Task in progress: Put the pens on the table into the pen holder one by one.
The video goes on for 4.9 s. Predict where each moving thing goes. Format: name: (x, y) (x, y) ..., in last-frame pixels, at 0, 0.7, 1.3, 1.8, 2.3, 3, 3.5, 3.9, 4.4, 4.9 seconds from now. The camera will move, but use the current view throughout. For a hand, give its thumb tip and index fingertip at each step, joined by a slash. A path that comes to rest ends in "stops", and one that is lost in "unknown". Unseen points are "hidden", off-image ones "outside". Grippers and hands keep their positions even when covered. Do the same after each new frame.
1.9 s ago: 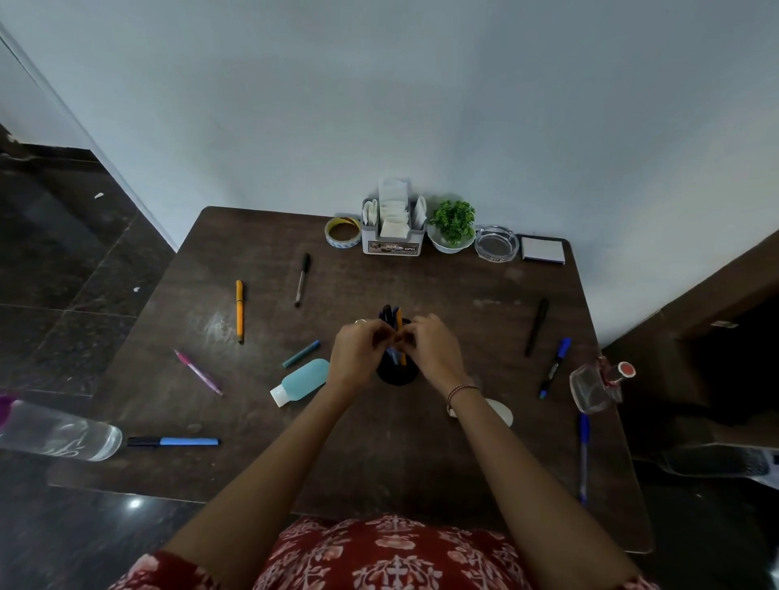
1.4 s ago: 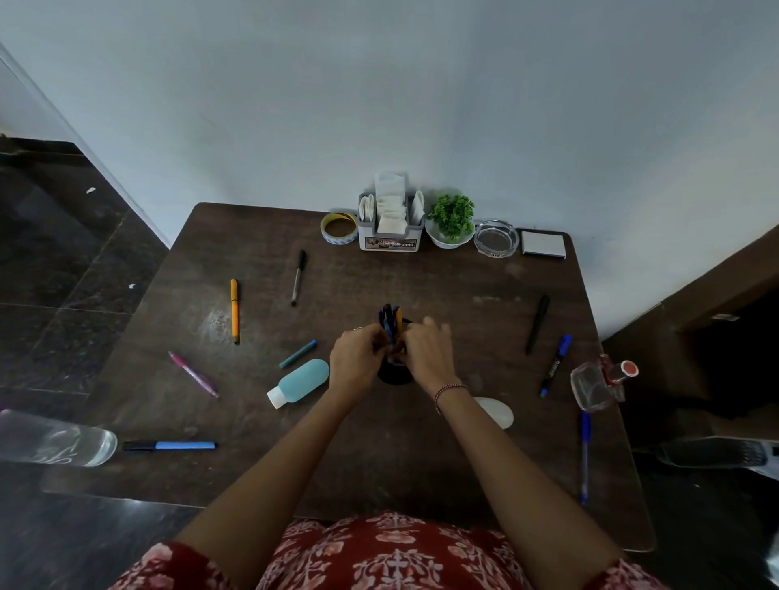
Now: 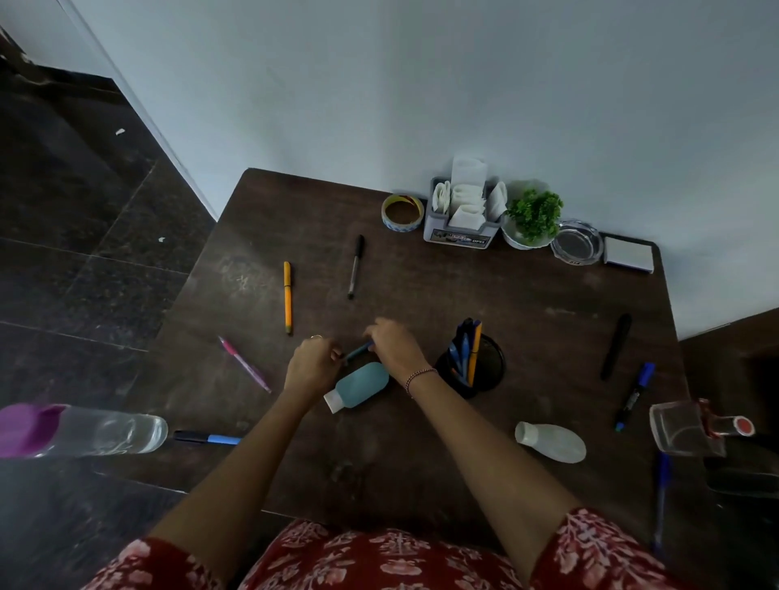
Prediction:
teal pen: (357, 352) (362, 323) (439, 315) (495, 351) (478, 371) hidden hidden hidden hidden hidden
left hand: (340, 359)/(342, 357) (344, 333)/(348, 327) (409, 322)/(414, 307) (482, 342)/(483, 330) (467, 355)/(466, 348) (452, 348)/(450, 347) (388, 298)/(383, 294) (347, 270)/(341, 270) (341, 270)/(339, 272) (347, 279)/(346, 279)
right hand: (370, 342)/(365, 334) (381, 311)/(378, 304) (464, 305)/(459, 298) (496, 339)/(498, 332) (477, 365)/(484, 353) (478, 363)/(481, 360) (418, 291)/(419, 288) (379, 272)/(378, 263) (369, 281)/(372, 273) (349, 287)/(354, 285)

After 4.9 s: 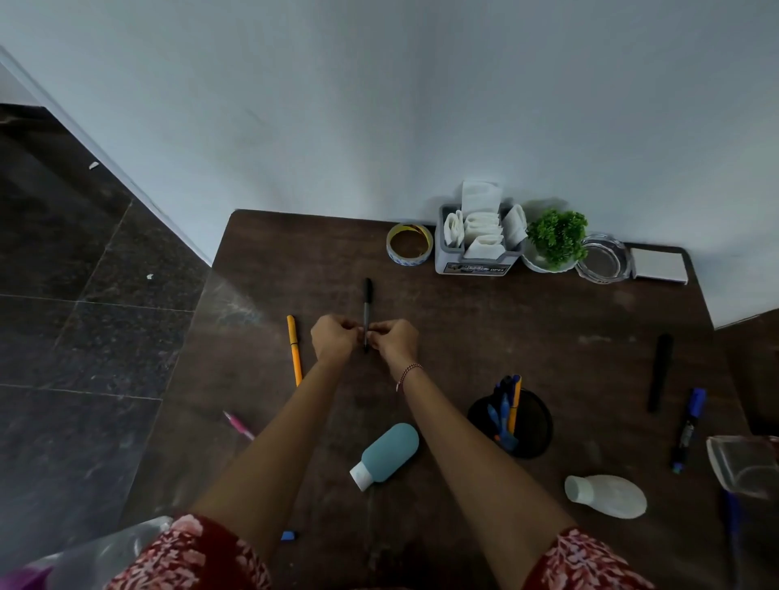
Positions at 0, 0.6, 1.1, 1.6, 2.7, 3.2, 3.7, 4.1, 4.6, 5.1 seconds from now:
clear pen with black cap: (366, 315) (374, 327) (391, 359) (442, 372) (544, 404) (532, 405) hidden hidden hidden hidden
dark navy pen: (660, 372) (660, 372) (660, 372) (660, 372) (660, 372) (660, 372) (660, 372) (660, 372) (663, 369) (640, 370)
left hand: (358, 328)/(356, 327) (369, 340)/(368, 340) (385, 337)/(382, 339) (425, 336)/(417, 328) (557, 392)/(535, 400) (540, 394)/(527, 399) (567, 371)/(559, 369) (618, 376)/(619, 373) (680, 395)/(666, 395) (653, 370)/(646, 378)
right hand: (361, 336)/(366, 332) (373, 353)/(379, 346) (403, 391)/(398, 381) (461, 411)/(449, 402) (556, 407)/(554, 390) (538, 407)/(543, 396) (586, 390)/(576, 384) (677, 385)/(666, 369) (669, 390)/(653, 388) (671, 398)/(662, 381)

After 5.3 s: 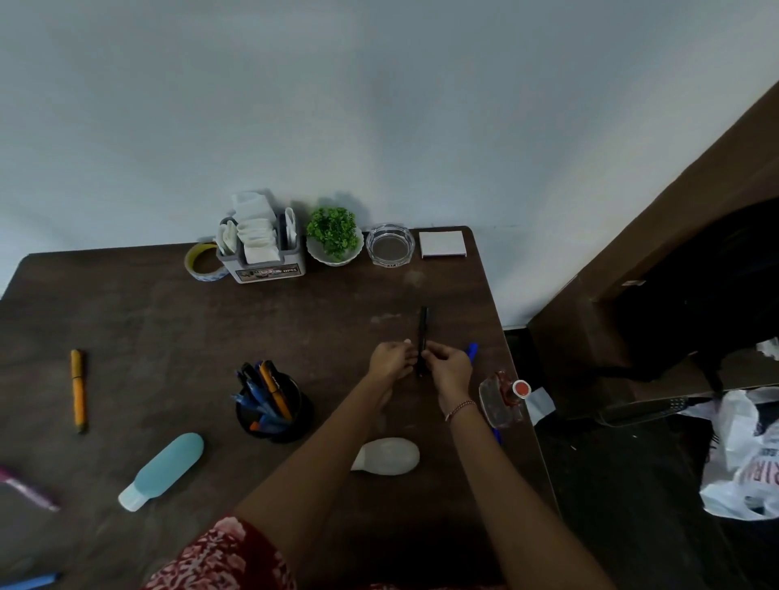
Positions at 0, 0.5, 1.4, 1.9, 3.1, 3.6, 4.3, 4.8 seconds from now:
dark navy pen: (421, 341) (384, 344) (301, 360) (256, 382) (282, 380) hidden hidden hidden
black marker with blue cap: (472, 353) (472, 353) (472, 353) (472, 353) (472, 353) (472, 353) (472, 353) (464, 376)
left hand: (406, 345)/(413, 350) (371, 357)/(374, 356) (287, 373)/(283, 360) (244, 396)/(243, 375) (261, 395)/(266, 372) (273, 363)/(280, 351) (417, 380)/(421, 385) (451, 384)/(462, 399)
right hand: (427, 354)/(428, 345) (380, 363)/(383, 352) (309, 360)/(309, 343) (246, 367)/(235, 350) (279, 379)/(275, 370) (309, 368)/(302, 348) (442, 401)/(450, 380) (457, 410)/(448, 399)

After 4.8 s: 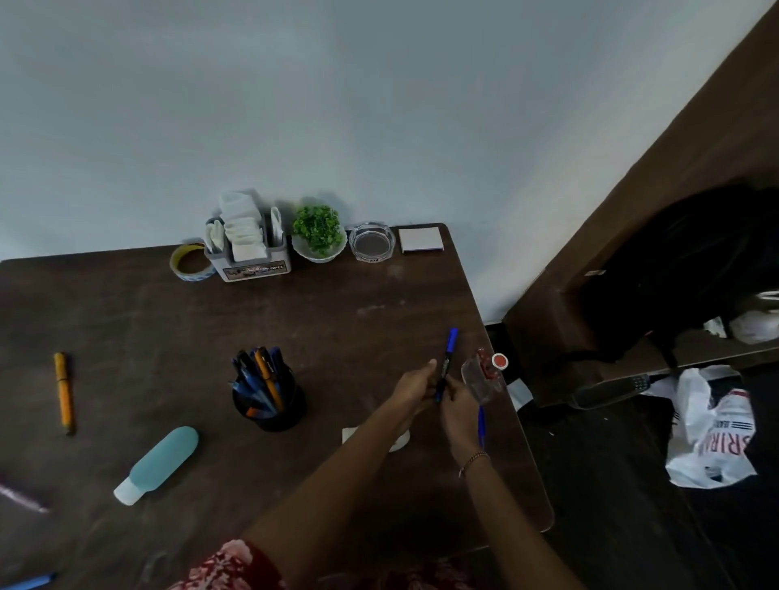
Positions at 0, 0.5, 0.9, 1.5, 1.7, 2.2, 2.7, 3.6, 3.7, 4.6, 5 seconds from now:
black marker with blue cap: (446, 364) (434, 358) (397, 340) (331, 328) (299, 334) (249, 339) (255, 367) hidden hidden (256, 380) (256, 380)
left hand: (435, 364)/(445, 378) (420, 366)/(428, 373) (386, 363)/(390, 361) (320, 337)/(320, 335) (279, 315)/(277, 315) (236, 338)/(228, 325) (244, 377)/(244, 366) (172, 384)/(170, 368) (128, 386)/(133, 373) (39, 421)/(60, 416) (50, 425)/(54, 414)
right hand: (441, 389)/(432, 380) (432, 390)/(434, 374) (396, 381)/(397, 363) (336, 386)/(332, 365) (308, 391)/(303, 369) (261, 345)/(258, 332) (249, 369)/(245, 358) (190, 360)/(178, 358) (147, 367)/(136, 363) (76, 419)/(79, 415) (58, 427)/(67, 418)

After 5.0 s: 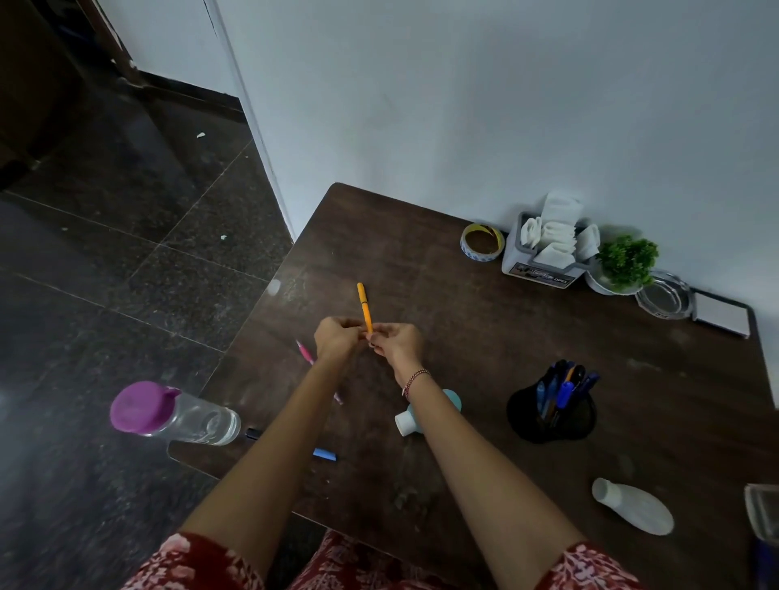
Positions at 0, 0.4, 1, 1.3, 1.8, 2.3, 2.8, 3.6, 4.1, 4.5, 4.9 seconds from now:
orange pen: (365, 313) (381, 309) (453, 332) (537, 348) (601, 379) (574, 402) (566, 410) (558, 403) stops
left hand: (362, 336)/(363, 328) (376, 331)/(377, 329) (457, 332)/(450, 327) (549, 345)/(540, 338) (609, 377)/(602, 366) (592, 381)/(583, 382) (578, 399)/(571, 396) (577, 376)/(569, 375) (644, 439)/(638, 439) (698, 532)/(700, 536) outside
right hand: (368, 341)/(370, 335) (394, 345)/(392, 336) (477, 376)/(470, 365) (565, 344)/(567, 332) (615, 367)/(629, 358) (593, 395)/(586, 378) (576, 410)/(577, 400) (592, 407)/(592, 394) (682, 450)/(668, 441) (763, 555)/(748, 539) outside

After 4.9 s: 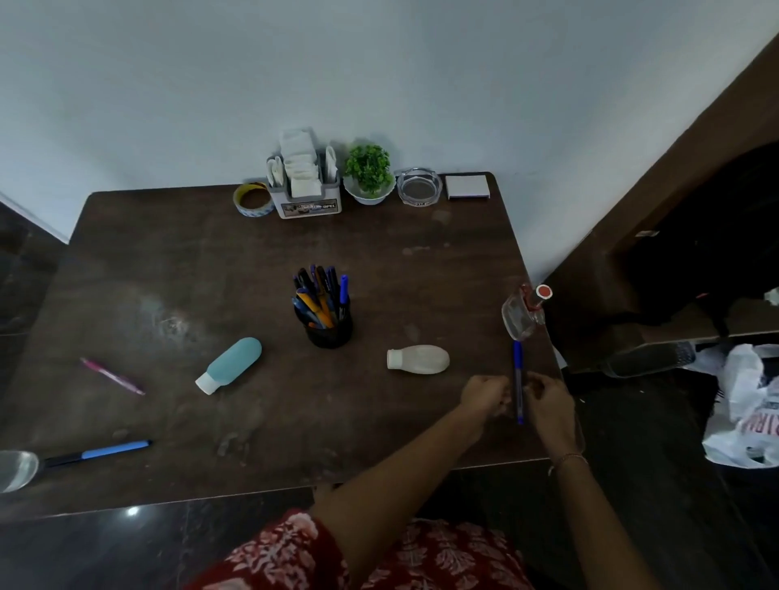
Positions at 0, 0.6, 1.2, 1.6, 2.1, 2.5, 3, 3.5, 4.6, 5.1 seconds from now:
blue ballpoint pen: (519, 382) (516, 385) (433, 333) (352, 288) (315, 281) (313, 291) (309, 298) hidden hidden hidden
left hand: (505, 385)/(512, 389) (517, 404)/(518, 395) (440, 340)/(435, 340) (361, 294)/(354, 292) (318, 280)/(315, 272) (310, 286)/(309, 276) (306, 296)/(309, 286) (195, 309)/(196, 305) (111, 398)/(114, 393) (120, 376)/(123, 374)
right hand: (526, 387)/(528, 377) (520, 398)/(520, 384) (443, 350)/(441, 336) (368, 269)/(371, 250) (318, 259)/(313, 241) (324, 284)/(315, 274) (319, 296)/(313, 280) (209, 304)/(196, 301) (120, 387)/(123, 383) (116, 384)/(127, 374)

